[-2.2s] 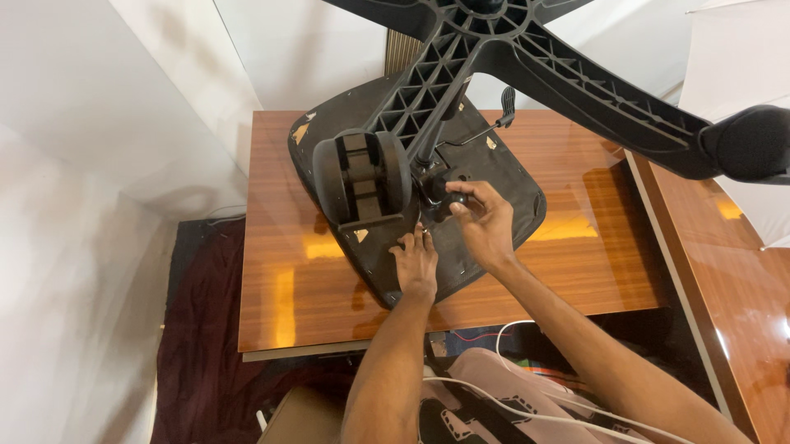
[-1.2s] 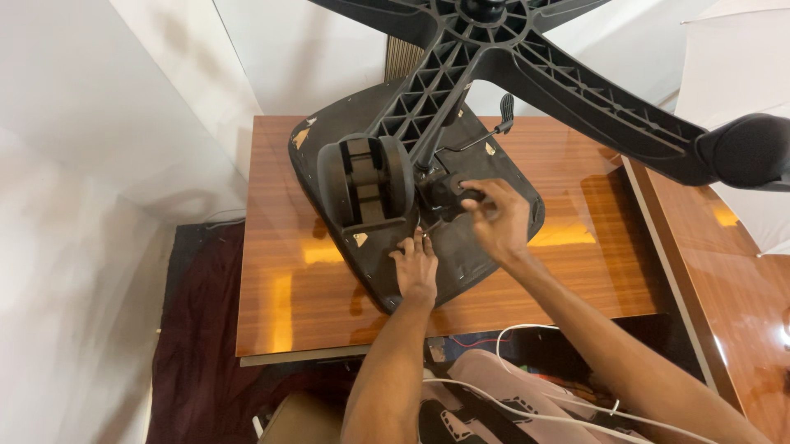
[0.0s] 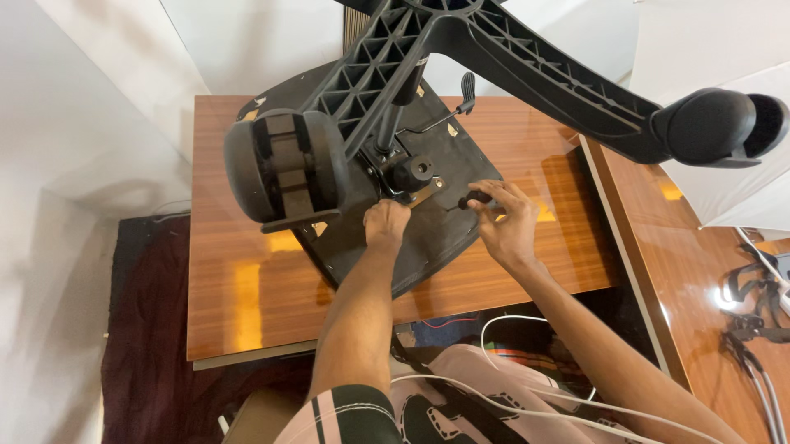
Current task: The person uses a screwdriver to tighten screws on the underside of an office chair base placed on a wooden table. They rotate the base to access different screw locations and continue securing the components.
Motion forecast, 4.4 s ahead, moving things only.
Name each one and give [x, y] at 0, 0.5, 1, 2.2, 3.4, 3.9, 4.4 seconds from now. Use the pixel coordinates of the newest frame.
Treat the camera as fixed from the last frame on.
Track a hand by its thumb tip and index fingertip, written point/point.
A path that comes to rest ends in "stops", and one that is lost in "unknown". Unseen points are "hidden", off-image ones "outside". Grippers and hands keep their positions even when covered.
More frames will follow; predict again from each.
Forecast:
black office chair with wheeled base: [385, 142] [385, 142] [385, 142] [385, 142] [385, 142] [374, 159] [376, 163]
black-handled screwdriver: [469, 200] [465, 201] [467, 200] [477, 200] [553, 232] [528, 226] [526, 251]
left hand: [384, 224]/[386, 216] [384, 217]/[382, 208] [380, 236]/[382, 224] [378, 241]/[382, 218] [384, 258]/[363, 221] [383, 310]/[315, 269] [349, 313]/[291, 265]
right hand: [470, 202]/[471, 182] [465, 201]/[464, 182] [466, 199]/[466, 184] [478, 200]/[484, 179] [522, 192]/[528, 192] [492, 190]/[505, 198] [488, 217]/[502, 225]

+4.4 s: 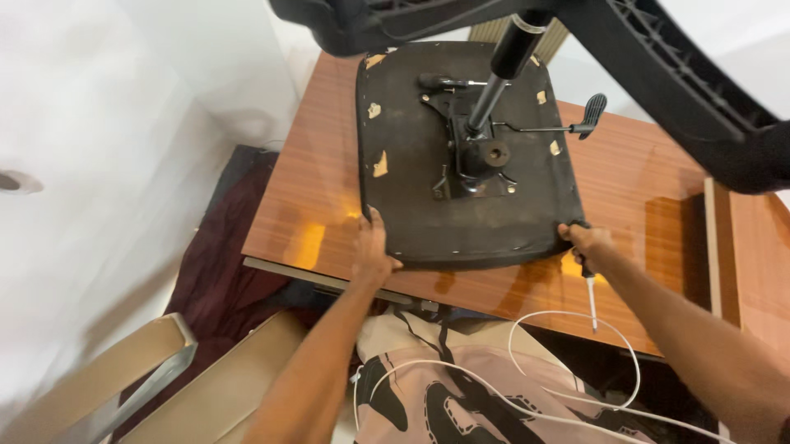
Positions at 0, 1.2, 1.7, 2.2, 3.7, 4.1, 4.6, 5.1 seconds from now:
black-handled screwdriver: [588, 271] [531, 290] [520, 188] [521, 179] [507, 169] [504, 174] [499, 178] [494, 184]
left hand: [400, 262]/[366, 200] [421, 223]/[412, 177] [438, 251]/[450, 204] [516, 143]/[477, 128] [452, 229]/[448, 211] [444, 248]/[453, 211] [431, 244]/[454, 211] [434, 240]/[454, 209]
right hand: [558, 227]/[570, 238] [489, 256]/[483, 256] [518, 188]/[530, 174] [503, 181]/[516, 165] [508, 168]/[530, 147] [503, 172]/[523, 153] [499, 180]/[516, 161] [491, 190]/[506, 173]

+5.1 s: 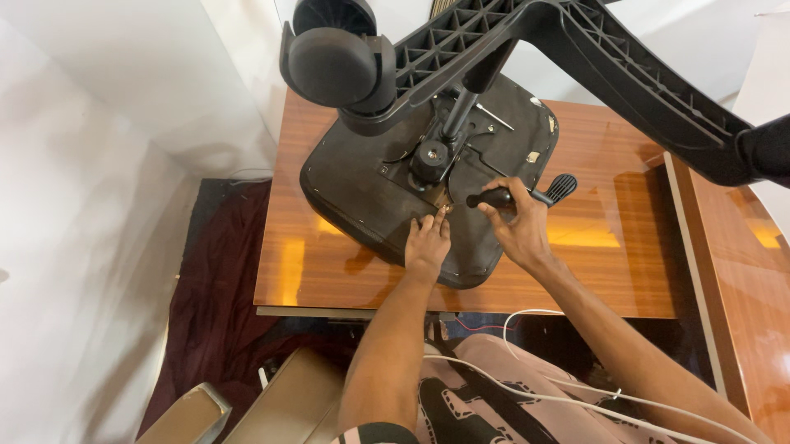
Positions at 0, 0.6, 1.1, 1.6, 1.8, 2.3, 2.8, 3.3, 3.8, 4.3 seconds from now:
black-handled screwdriver: [481, 199] [478, 202] [477, 183] [470, 183] [474, 187] [474, 193] [476, 188] [474, 188] stops
right hand: [480, 205]/[491, 186] [479, 198]/[492, 187] [482, 174]/[495, 165] [467, 190]/[468, 163] [475, 172]/[492, 175] [474, 176]/[499, 175] [470, 185]/[486, 171] [483, 193]/[479, 174] [473, 187]/[481, 178] [465, 174]/[487, 173]

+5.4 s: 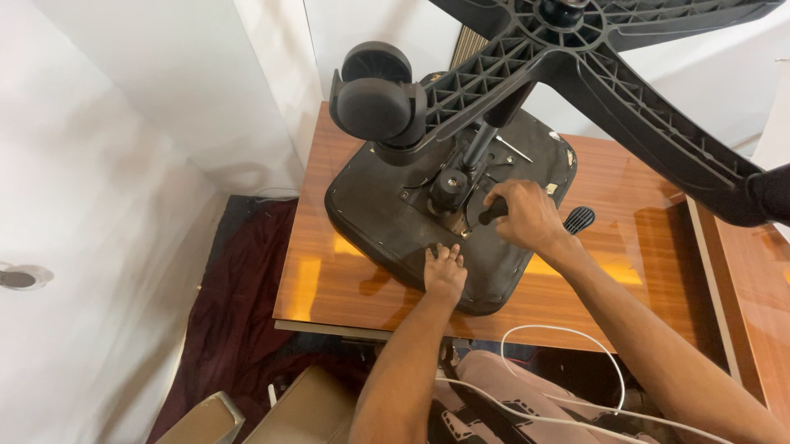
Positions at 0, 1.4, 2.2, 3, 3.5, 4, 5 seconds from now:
right hand: [505, 222]/[494, 205] [498, 221]/[497, 202] [480, 204]/[504, 208] [494, 215]/[502, 208] [493, 202]/[515, 209] [492, 219]/[497, 196] [502, 217]/[498, 199]

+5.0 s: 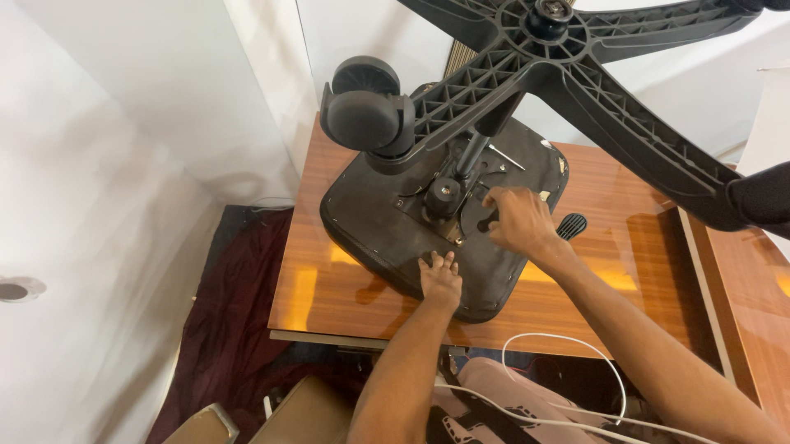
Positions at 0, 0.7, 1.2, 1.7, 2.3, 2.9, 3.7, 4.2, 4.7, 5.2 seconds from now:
right hand: [496, 223]/[491, 206] [486, 228]/[486, 204] [480, 223]/[493, 220] [501, 231]/[490, 210] [496, 221]/[495, 215] [491, 222]/[502, 218] [488, 222]/[493, 212] [486, 237]/[482, 217] [494, 235]/[487, 213] [475, 219]/[482, 224]

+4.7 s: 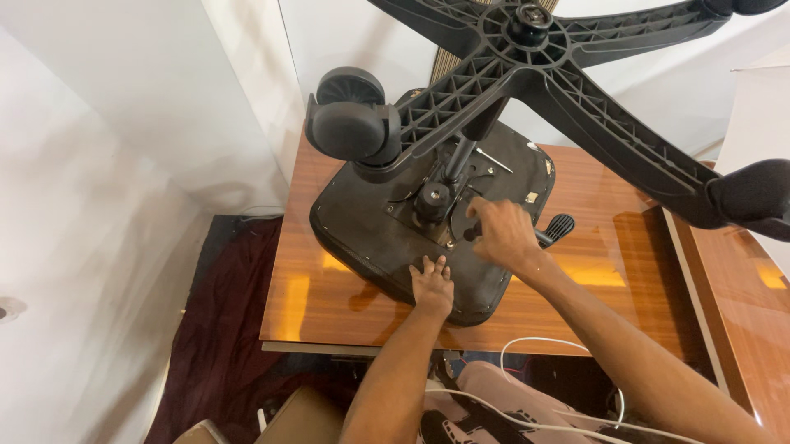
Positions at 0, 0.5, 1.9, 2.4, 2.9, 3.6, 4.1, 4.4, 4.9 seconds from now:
right hand: [483, 238]/[476, 217] [464, 223]/[471, 228] [474, 229]/[486, 229] [474, 241]/[463, 221] [479, 240]/[470, 215] [467, 232]/[469, 215] [460, 223]/[479, 220] [469, 225]/[471, 209] [480, 216]/[495, 212]

